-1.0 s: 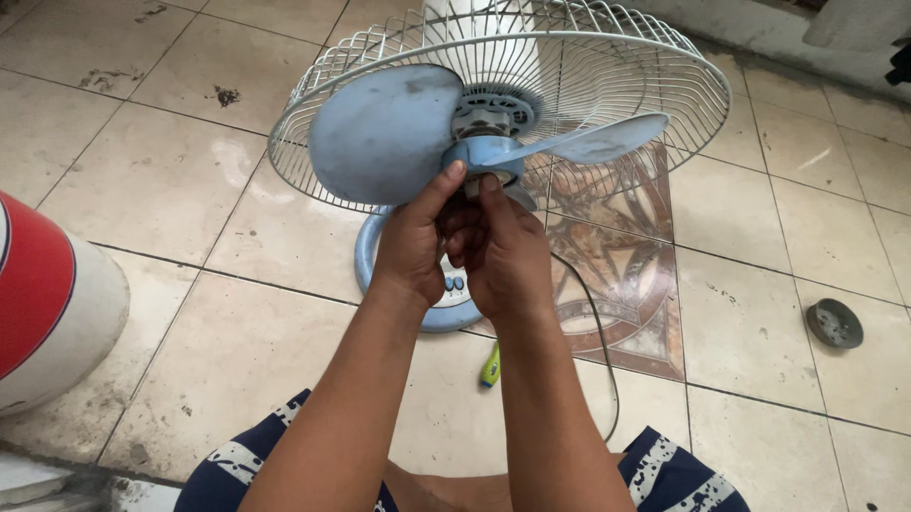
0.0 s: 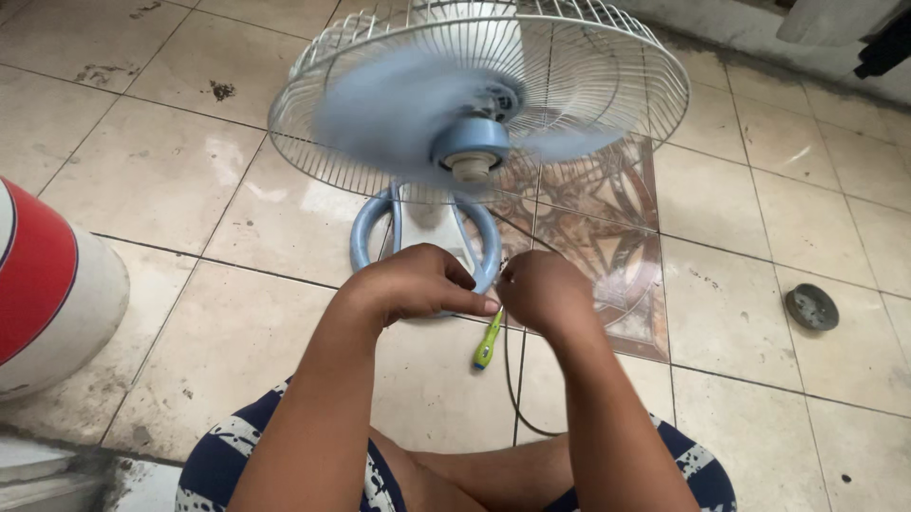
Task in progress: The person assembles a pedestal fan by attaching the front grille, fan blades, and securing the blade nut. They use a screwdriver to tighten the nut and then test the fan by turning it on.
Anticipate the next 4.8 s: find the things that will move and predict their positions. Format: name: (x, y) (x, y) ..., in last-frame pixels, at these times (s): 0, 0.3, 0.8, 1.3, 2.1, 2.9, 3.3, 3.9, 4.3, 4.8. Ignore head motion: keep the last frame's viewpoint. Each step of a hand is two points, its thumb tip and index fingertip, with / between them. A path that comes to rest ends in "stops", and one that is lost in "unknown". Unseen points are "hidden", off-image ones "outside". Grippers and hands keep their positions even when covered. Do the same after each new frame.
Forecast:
left hand: (487, 314)/(463, 294) (481, 294)/(452, 266) (467, 252)/(442, 232) (448, 211)/(423, 183) (458, 252)/(438, 220) (450, 263)/(422, 243) (434, 266)/(423, 258) (419, 267)/(414, 250) (415, 268)/(420, 272) (436, 264)/(413, 244)
right hand: (504, 279)/(513, 268) (479, 294)/(483, 280) (474, 250)/(491, 211) (458, 223)/(498, 168) (536, 165)/(546, 88) (467, 208)/(485, 187) (499, 172)/(443, 185) (493, 170)/(455, 165) (488, 176)/(444, 172) (449, 186)/(489, 167)

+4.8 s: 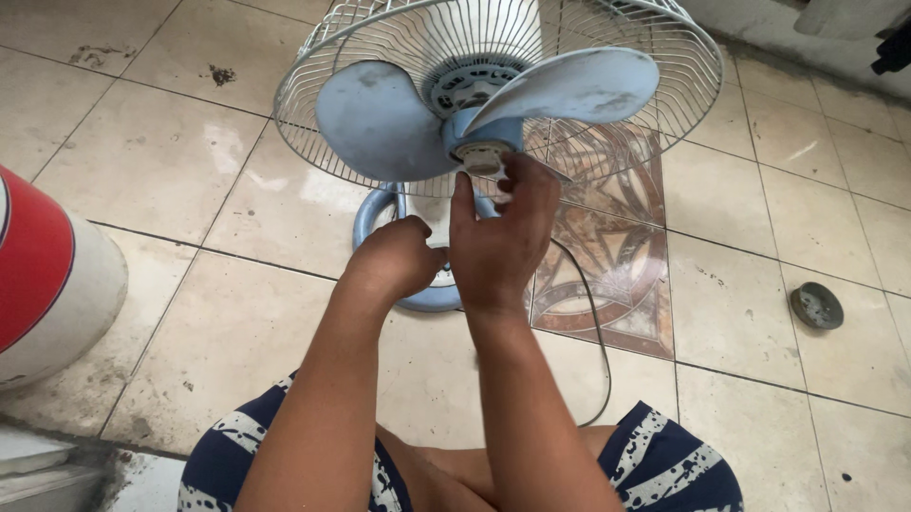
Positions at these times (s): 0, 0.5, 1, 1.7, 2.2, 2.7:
left hand: (446, 256)/(422, 236) (433, 253)/(421, 238) (446, 257)/(416, 240) (477, 332)/(459, 280) (345, 341)/(469, 282) (386, 415)/(422, 281)
right hand: (464, 177)/(506, 158) (510, 165)/(472, 182) (508, 213)/(473, 228) (521, 337)/(511, 315) (608, 345)/(524, 317) (575, 317)/(548, 301)

